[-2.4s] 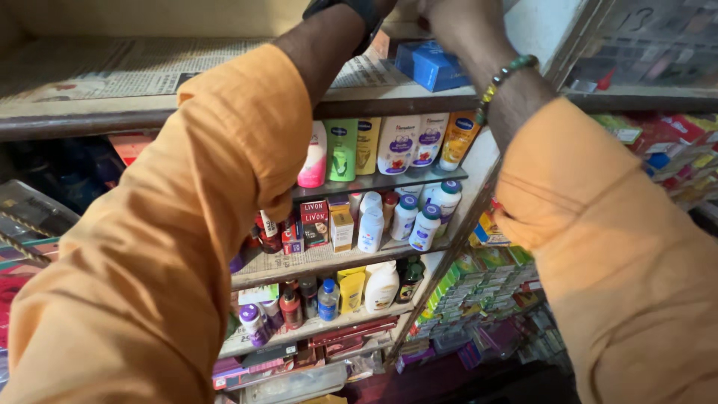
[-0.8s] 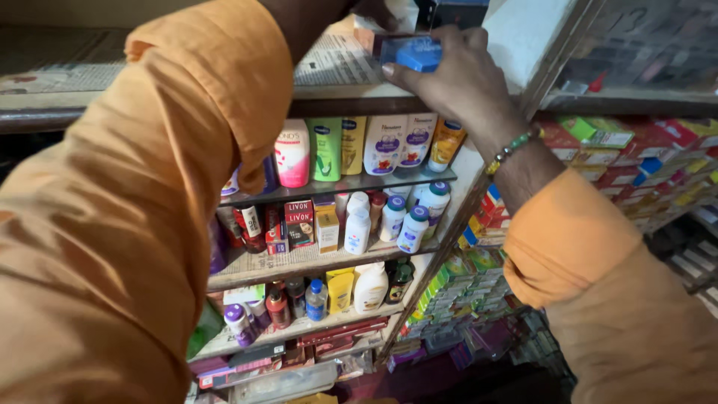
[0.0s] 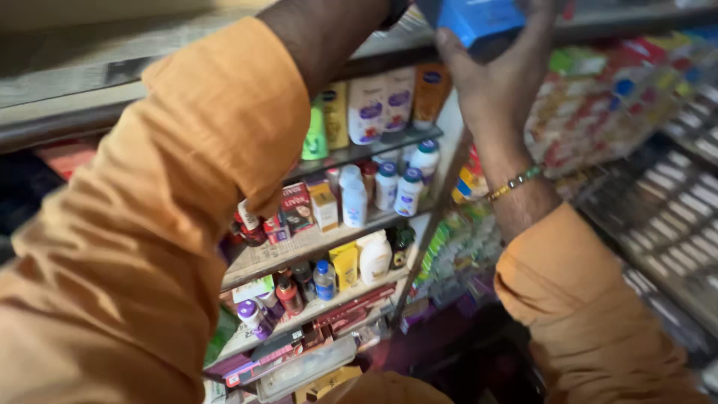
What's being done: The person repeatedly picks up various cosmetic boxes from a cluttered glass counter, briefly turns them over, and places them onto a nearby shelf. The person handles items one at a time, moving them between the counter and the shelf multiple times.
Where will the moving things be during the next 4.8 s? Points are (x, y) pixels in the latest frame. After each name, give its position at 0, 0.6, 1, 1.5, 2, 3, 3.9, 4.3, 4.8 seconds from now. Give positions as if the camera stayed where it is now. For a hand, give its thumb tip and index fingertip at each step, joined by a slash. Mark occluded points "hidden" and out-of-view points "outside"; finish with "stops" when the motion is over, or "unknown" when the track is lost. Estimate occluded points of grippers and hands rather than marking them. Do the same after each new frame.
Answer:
blue Lakme box: (477, 20) outside outside hidden hidden hidden hidden hidden hidden
left hand: (467, 4)/(455, 8) outside outside unknown
right hand: (444, 39)/outside outside unknown

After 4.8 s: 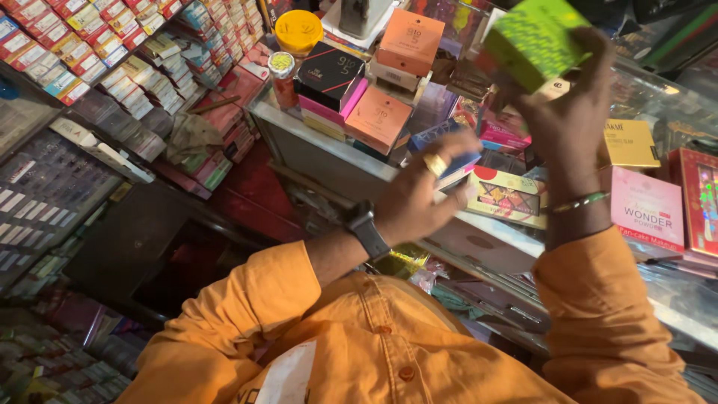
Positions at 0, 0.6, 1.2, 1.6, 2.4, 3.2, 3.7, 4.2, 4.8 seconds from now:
white and pink box: (454, 177) (440, 171) stops
green Oil Control box: (538, 43) (563, 48) stops
red and white box: (433, 113) (520, 82) stops
peach 9to5 box: (378, 119) (378, 119) (462, 105) (460, 127) (455, 117) (459, 119) (381, 157) (343, 173) (302, 175)
dark grey Lakme box: (368, 146) (368, 146) (368, 146) (368, 146) (379, 106) (387, 125) (360, 190) hidden hidden
left hand: (472, 189)/(476, 141) (370, 138)/(358, 129) (394, 144)/(393, 131) (427, 163)/(431, 150) (404, 170)/(386, 123) (410, 177)/(389, 144) (385, 195)/(337, 150) (333, 178)/(313, 152) (289, 179)/(281, 160)
right hand: (496, 88)/(572, 37) (422, 153)/(463, 92) (448, 134)/(495, 103) (436, 164)/(482, 116) (432, 173)/(500, 135) (439, 156)/(482, 123) (376, 192)/(403, 152) (356, 217)/(372, 155) (336, 130)/(359, 65)

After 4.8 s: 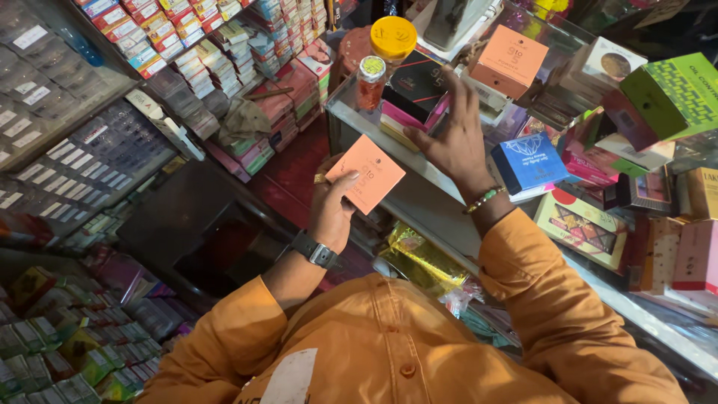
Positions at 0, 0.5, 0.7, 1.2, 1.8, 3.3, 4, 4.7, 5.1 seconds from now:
peach 9to5 box: (366, 174) (332, 180) (281, 237) outside hidden hidden hidden hidden hidden
black and pink pair of boxes: (415, 90) (389, 119) (288, 188) outside hidden hidden hidden hidden hidden
left hand: (354, 175)/(348, 155) (321, 185)/(303, 170) (252, 225)/(250, 206) outside unknown
right hand: (408, 134)/(447, 71) (372, 172)/(416, 114) (297, 244)/(316, 168) outside unknown

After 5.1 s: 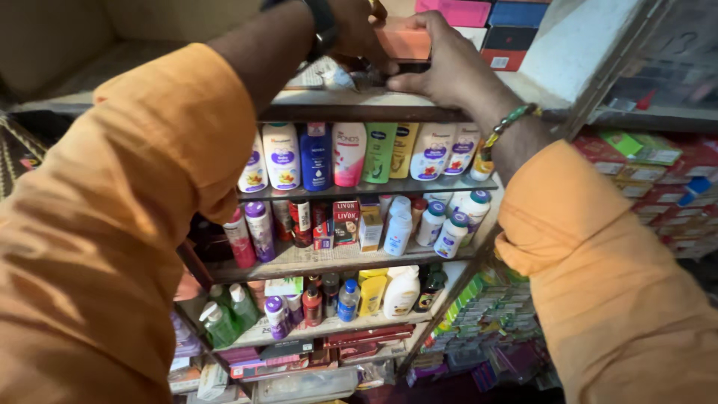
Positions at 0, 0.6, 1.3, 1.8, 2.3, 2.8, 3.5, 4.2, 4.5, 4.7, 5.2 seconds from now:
left hand: (393, 64)/(386, 24) (401, 78)/(392, 42) outside unknown
right hand: (398, 84)/(424, 19) (426, 71)/(448, 17) outside unknown

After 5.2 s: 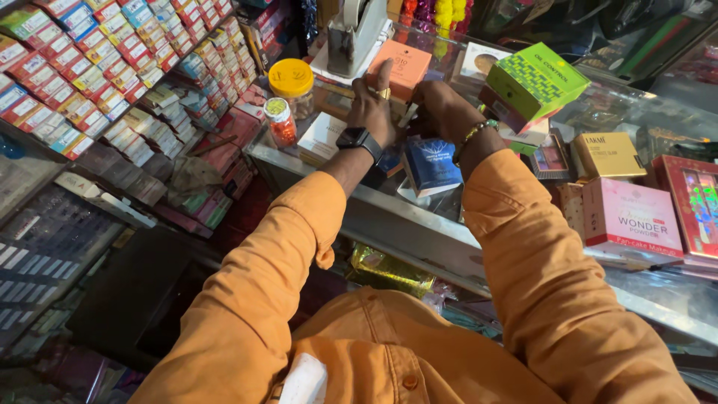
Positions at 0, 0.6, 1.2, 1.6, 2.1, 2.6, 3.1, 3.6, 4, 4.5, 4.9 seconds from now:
green Oil Control box: (536, 82) (536, 82) (536, 82) (536, 82) (536, 82) (536, 82) (536, 82) (536, 82) (536, 82) (421, 99) (434, 102)
red and white box: (505, 111) (505, 111) hidden hidden hidden hidden hidden hidden hidden (395, 150) (401, 143)
stack of boxes with peach 9to5 top: (398, 74) (341, 49) hidden hidden hidden hidden hidden hidden hidden hidden hidden
left hand: (401, 128)/(387, 58) (366, 118)/(308, 26) unknown
right hand: (416, 89)/(407, 99) (376, 80)/(343, 79) outside unknown

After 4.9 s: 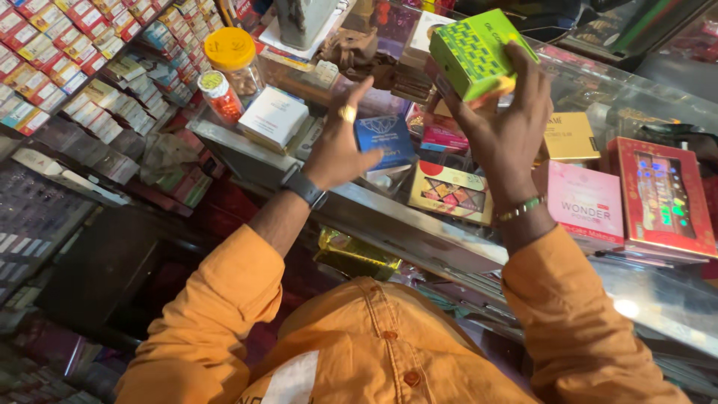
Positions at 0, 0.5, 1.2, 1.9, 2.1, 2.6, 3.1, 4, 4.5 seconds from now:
blue Lakme box: (384, 141) hidden hidden (224, 240) (96, 359) hidden hidden hidden hidden
white and pink box: (387, 171) hidden hidden (237, 239) (131, 343) outside hidden hidden hidden
green Oil Control box: (480, 54) (407, 125) (405, 130) (179, 200) (2, 342) hidden hidden hidden hidden
red and white box: (462, 90) (402, 168) (404, 169) (238, 192) (100, 335) hidden hidden hidden hidden
left hand: (375, 150)/(365, 86) (394, 120)/(400, 122) (394, 122)/(412, 129) (149, 207)/(195, 187) outside/(54, 302) unknown
right hand: (449, 97)/(512, 49) (413, 156)/(467, 111) (432, 134)/(412, 134) (258, 208)/(247, 174) (120, 315)/(102, 289) unknown

